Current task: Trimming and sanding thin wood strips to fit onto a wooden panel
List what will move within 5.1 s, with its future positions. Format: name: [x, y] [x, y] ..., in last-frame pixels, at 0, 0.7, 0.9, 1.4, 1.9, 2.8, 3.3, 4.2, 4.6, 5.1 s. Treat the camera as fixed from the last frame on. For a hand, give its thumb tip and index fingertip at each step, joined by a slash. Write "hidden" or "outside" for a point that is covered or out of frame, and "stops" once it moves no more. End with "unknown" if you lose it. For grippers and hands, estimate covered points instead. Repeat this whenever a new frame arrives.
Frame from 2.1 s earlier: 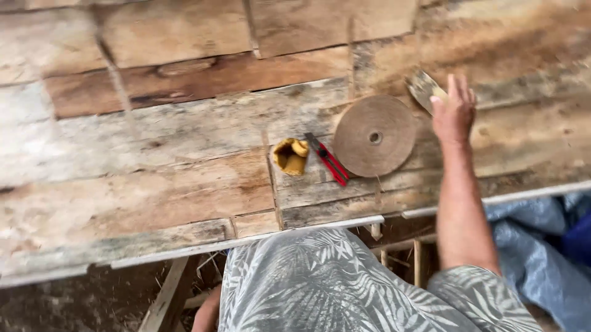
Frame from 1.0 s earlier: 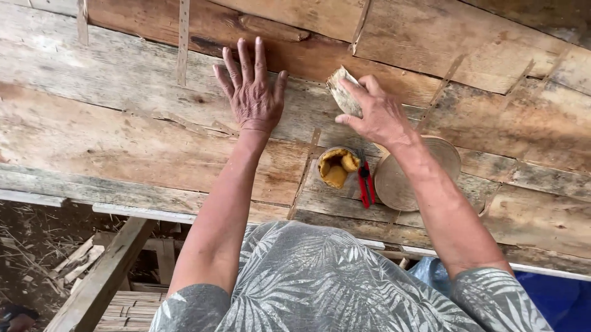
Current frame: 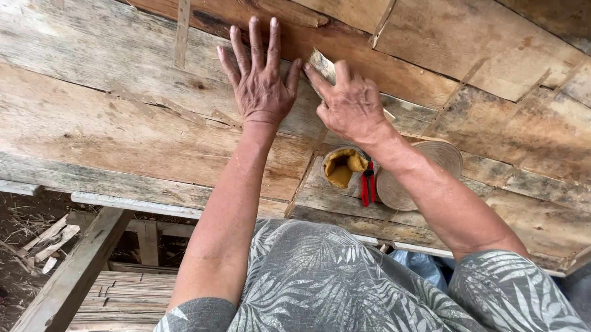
short weathered wood veneer strip: [332, 76] [353, 85] [364, 90] [337, 82] [365, 93] [353, 84] [379, 101] [427, 82] [426, 87] [426, 87]
right hand: [327, 99]/[307, 65] [346, 111]/[332, 76] [353, 109]/[344, 76] [332, 99]/[316, 68] [357, 111]/[349, 77] [351, 106]/[337, 75] [379, 122]/[368, 87] [428, 85]/[463, 50] outside outside

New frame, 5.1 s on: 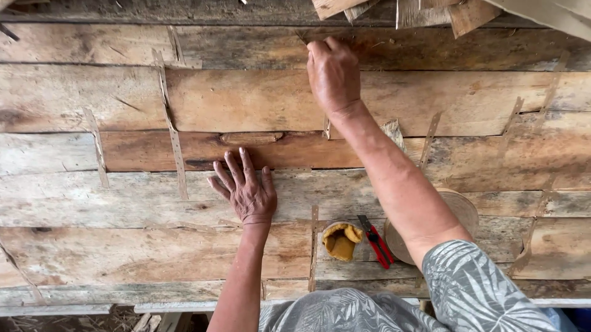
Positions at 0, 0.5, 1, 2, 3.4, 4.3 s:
short weathered wood veneer strip: [394, 136] [394, 136] [394, 136] [390, 173] [454, 180] [492, 225]
left hand: [265, 169]/[240, 151] [265, 168]/[242, 149] [260, 170]/[240, 151] [274, 170]/[241, 151] [339, 162]/[335, 139] [295, 256]/[290, 241]
right hand: [312, 53]/[311, 52] [442, 96]/[432, 91] [488, 223]/[487, 218] [384, 193]/[398, 162] [441, 191]/[473, 167] [477, 238]/[511, 227]

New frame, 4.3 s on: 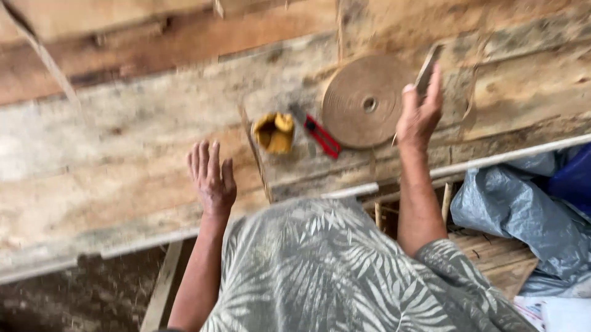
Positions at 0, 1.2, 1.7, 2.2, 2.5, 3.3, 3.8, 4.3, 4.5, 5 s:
short weathered wood veneer strip: [424, 78] [327, 194] [297, 191] [272, 169] [226, 102] [236, 62] [273, 51] [223, 160] [227, 172] [214, 171]
left hand: [230, 160]/[217, 144] [212, 217]/[209, 211] [227, 202]/[217, 189] [169, 146]/[135, 134] [169, 135]/[129, 124] [160, 136]/[133, 123] [159, 138]/[133, 122] [118, 172]/[89, 155] [81, 184]/[54, 171] [90, 187]/[64, 170]
right hand: [405, 91]/[437, 68] [317, 202]/[328, 180] [286, 202]/[292, 178] [266, 191]/[257, 162] [231, 126]/[200, 100] [235, 81]/[203, 64] [268, 80]/[249, 50] [218, 178]/[200, 150] [217, 190]/[213, 161] [204, 191]/[194, 164]

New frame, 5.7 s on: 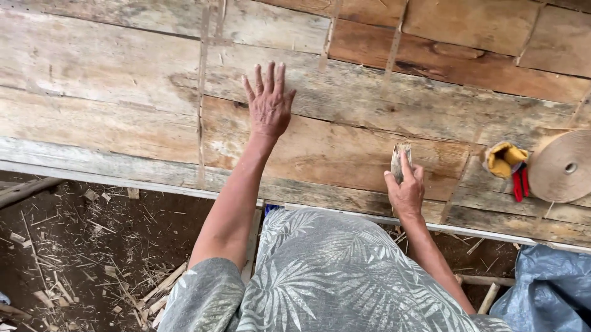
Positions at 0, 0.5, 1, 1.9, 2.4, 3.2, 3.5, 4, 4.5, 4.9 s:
short weathered wood veneer strip: [400, 164] [384, 144] [380, 142] [380, 147] [384, 142] [386, 137] [384, 134] [376, 129] [375, 148] [375, 148]
red utility knife: [520, 180] [520, 180] [520, 180] [520, 180] [520, 180] [520, 180] [520, 180] [520, 180] [519, 167] [504, 178]
right hand: [388, 174]/[403, 151] [372, 146]/[386, 119] [366, 139]/[378, 115] [367, 141]/[381, 119] [366, 140]/[380, 115] [367, 141]/[381, 115] [365, 139]/[377, 116] [369, 138]/[384, 117] [517, 182]/[525, 171] [501, 178]/[513, 178]

